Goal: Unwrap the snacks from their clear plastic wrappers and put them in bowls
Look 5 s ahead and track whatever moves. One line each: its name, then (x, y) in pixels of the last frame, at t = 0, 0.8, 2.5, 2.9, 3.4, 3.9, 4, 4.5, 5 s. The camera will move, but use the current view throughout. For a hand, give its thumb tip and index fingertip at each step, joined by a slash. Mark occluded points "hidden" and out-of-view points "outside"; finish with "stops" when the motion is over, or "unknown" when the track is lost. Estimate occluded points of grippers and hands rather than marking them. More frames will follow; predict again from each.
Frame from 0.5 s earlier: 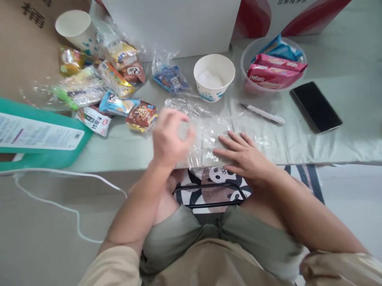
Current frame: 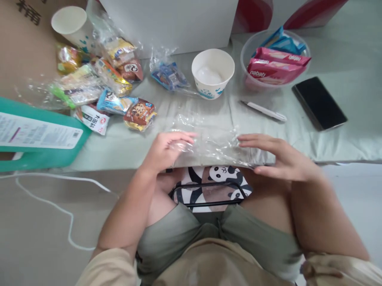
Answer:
clear plastic wrapper: (214, 145) (197, 145) (192, 160) (185, 151) (214, 111) (216, 129) (216, 131) (207, 131) (206, 121)
left hand: (187, 143)/(195, 146) (161, 130)/(166, 138) (171, 142)/(166, 141) (164, 128)/(166, 123) (203, 124)/(203, 120) (206, 119)/(202, 109) (204, 118)/(203, 115) (190, 110)/(197, 123) (199, 120)/(193, 108)
right hand: (249, 173)/(235, 147) (222, 176)/(216, 161) (231, 140)/(236, 111) (196, 150)/(200, 145) (213, 125)/(213, 119) (225, 118)/(228, 126) (225, 119)/(229, 127) (223, 111)/(227, 96) (215, 116)/(219, 107)

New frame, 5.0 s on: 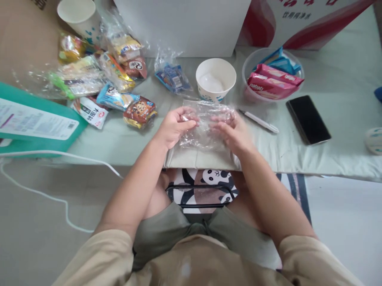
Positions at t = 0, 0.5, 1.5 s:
clear plastic wrapper: (205, 126) (207, 132) (198, 112)
left hand: (198, 125)/(194, 112) (189, 118)/(188, 125) (197, 116)/(197, 117)
right hand: (214, 123)/(218, 114) (227, 124)/(219, 131) (221, 124)/(222, 115)

